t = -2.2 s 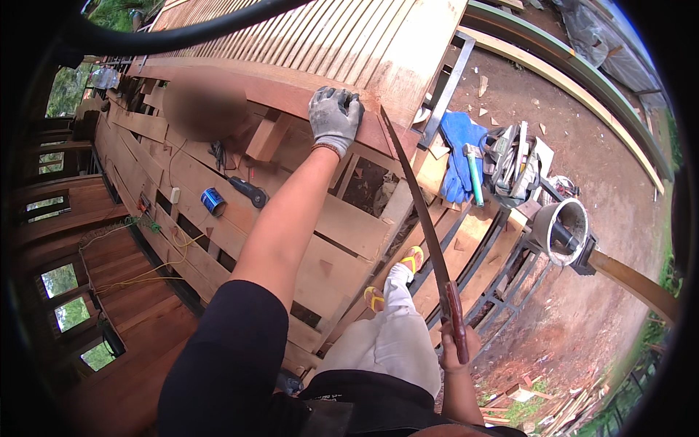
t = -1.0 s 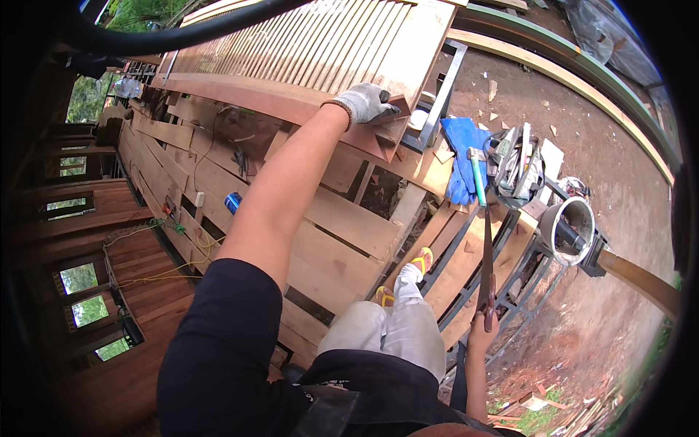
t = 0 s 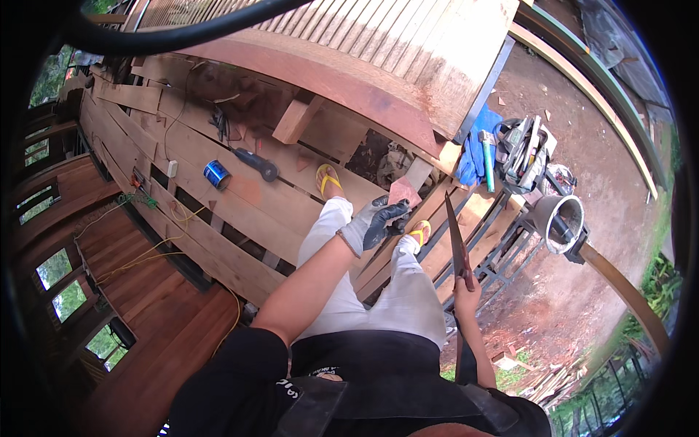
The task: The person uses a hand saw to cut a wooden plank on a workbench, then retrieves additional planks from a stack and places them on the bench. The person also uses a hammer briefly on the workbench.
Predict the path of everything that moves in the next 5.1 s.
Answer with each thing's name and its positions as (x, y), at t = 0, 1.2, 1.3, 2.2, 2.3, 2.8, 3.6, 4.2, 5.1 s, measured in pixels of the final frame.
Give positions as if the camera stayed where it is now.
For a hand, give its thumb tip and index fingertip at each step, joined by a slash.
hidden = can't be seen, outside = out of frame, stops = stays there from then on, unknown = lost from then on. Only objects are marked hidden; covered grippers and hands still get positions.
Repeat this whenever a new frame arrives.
hand saw with red-brown wooden handle: (459, 243) (463, 238) (490, 235) outside outside outside outside outside outside
left hand: (404, 206)/(403, 204) (348, 163)/(335, 167) (319, 117)/(316, 120) outside outside outside outside outside outside
right hand: (461, 279)/(459, 282) (437, 273)/(434, 275) (455, 260)/(454, 260) outside/(416, 0) outside outside outside outside outside

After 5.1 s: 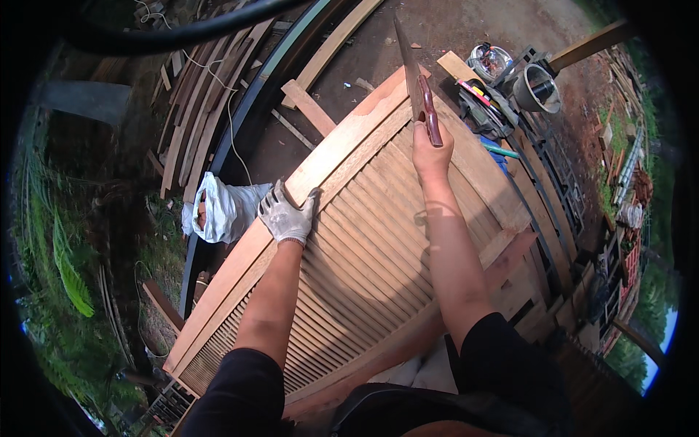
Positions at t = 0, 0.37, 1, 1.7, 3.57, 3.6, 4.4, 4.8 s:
hand saw with red-brown wooden handle: (415, 79) (418, 70) (414, 133) (420, 59) (412, 139) (408, 127) (412, 142) (410, 140)
left hand: (315, 193)/(279, 180) (315, 192)/(279, 179) (308, 197)/(271, 188) (317, 190)/(281, 178) (307, 199)/(271, 191) stops
right hand: (418, 134)/(418, 132) (421, 126)/(420, 127) (420, 202)/(421, 191) (424, 95)/(423, 102) (411, 151)/(408, 149) (410, 147)/(406, 145) (413, 195)/(416, 176) (413, 205)/(418, 184)

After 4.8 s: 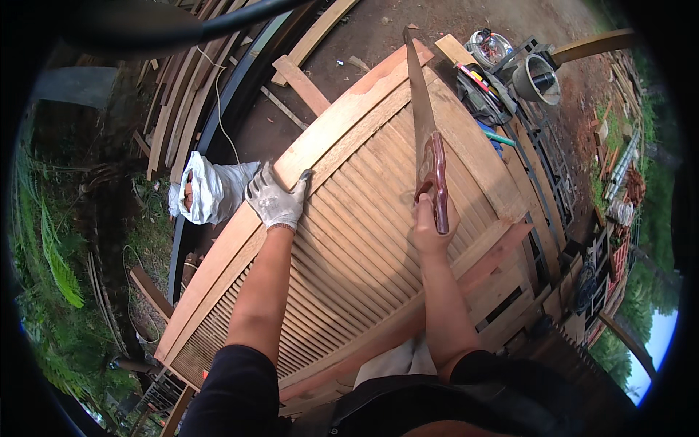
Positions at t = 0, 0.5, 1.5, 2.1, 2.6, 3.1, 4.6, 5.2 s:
hand saw with red-brown wooden handle: (425, 126) (424, 125) (440, 52) (422, 118) (424, 135) (433, 93) (429, 156) (428, 102)
left hand: (305, 173)/(267, 162) (307, 174)/(268, 160) (316, 167)/(280, 152) (305, 173)/(267, 161) (305, 172)/(266, 161) (310, 173)/(271, 159) stops
right hand: (421, 194)/(427, 172) (420, 185)/(424, 168) (437, 94)/(436, 99) (414, 180)/(420, 162) (419, 185)/(423, 172) (431, 148)/(429, 148) (421, 226)/(425, 212) (423, 155)/(424, 151)

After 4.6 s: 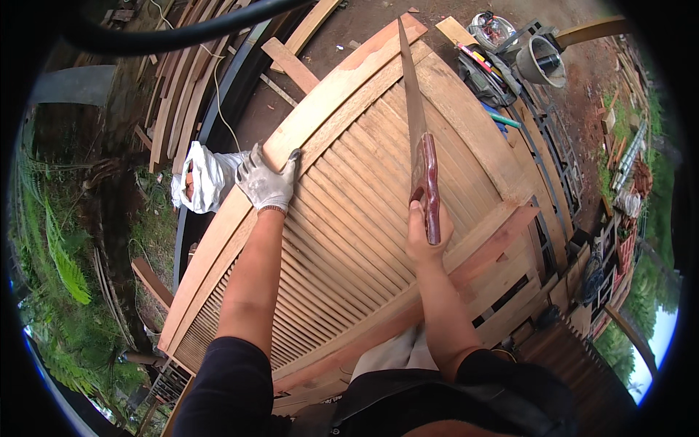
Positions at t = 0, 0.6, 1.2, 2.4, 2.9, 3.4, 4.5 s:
hand saw with red-brown wooden handle: (418, 129) (415, 74) (414, 236) (416, 223) stops
hammer with green handle: (501, 118) (501, 118) (501, 118) (501, 118) (501, 118) (485, 115) (477, 72)
left hand: (295, 154)/(256, 144) (297, 153)/(258, 142) (287, 151)/(254, 139) (485, 147)/(455, 133) (494, 154)/(465, 139) (501, 168)/(474, 145) (503, 156)/(469, 140)
right hand: (414, 204)/(418, 188) (413, 128)/(414, 124) (428, 327)/(435, 325) (541, 278)/(541, 277) (529, 175)/(528, 174) (496, 136)/(495, 129) (495, 105)/(491, 93)

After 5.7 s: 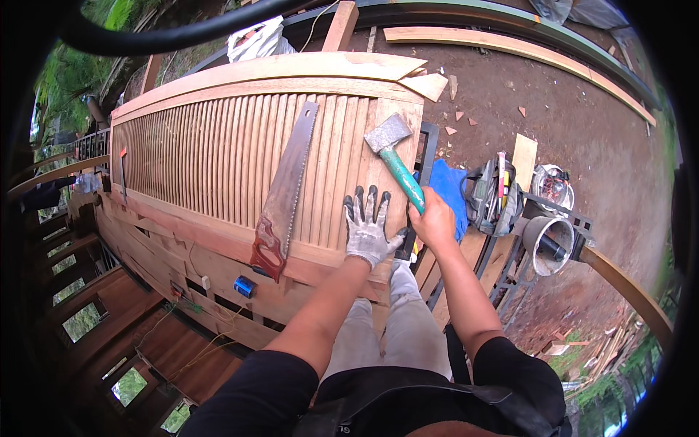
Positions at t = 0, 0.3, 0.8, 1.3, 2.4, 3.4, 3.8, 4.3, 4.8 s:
hammer with green handle: (399, 166) (385, 177) stops
pale angled wood offcut: (427, 85) (427, 85) (435, 136) (485, 191) hidden hidden hidden hidden hidden
left hand: (404, 234)/(386, 192) (403, 233)/(386, 192) (405, 234)/(387, 192) (408, 231)/(389, 190) (320, 368)/(320, 366) outside outside outside unknown
right hand: (413, 208)/(422, 196) (429, 121)/(441, 123) (441, 149)/(449, 147) (471, 202)/(488, 191) (435, 248)/(441, 240) (265, 270)/(267, 268) (239, 318)/(242, 315) (278, 377)/(277, 374) (313, 401)/(312, 398)

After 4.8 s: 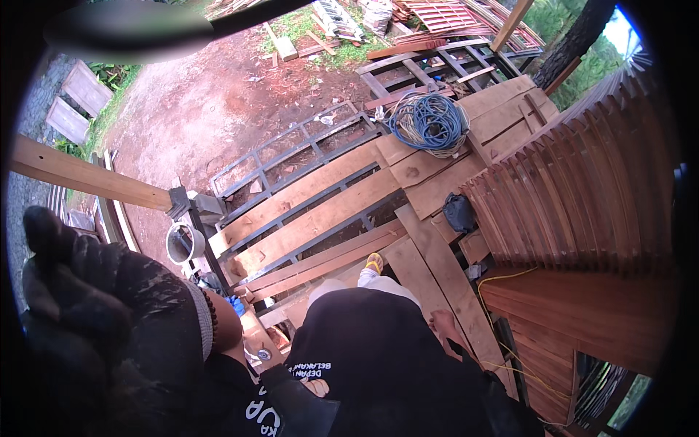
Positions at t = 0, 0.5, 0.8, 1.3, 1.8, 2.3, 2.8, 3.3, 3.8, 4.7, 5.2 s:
right hand: (431, 312)/(430, 314) (446, 234)/(446, 238) (417, 202)/(419, 205) (399, 143)/(400, 147) (390, 138)/(391, 141) (363, 95)/(364, 97) (368, 87)/(369, 89) (351, 66)/(352, 68) (351, 33)/(351, 34) (342, 14)/(342, 15) (336, 19)/(337, 21)

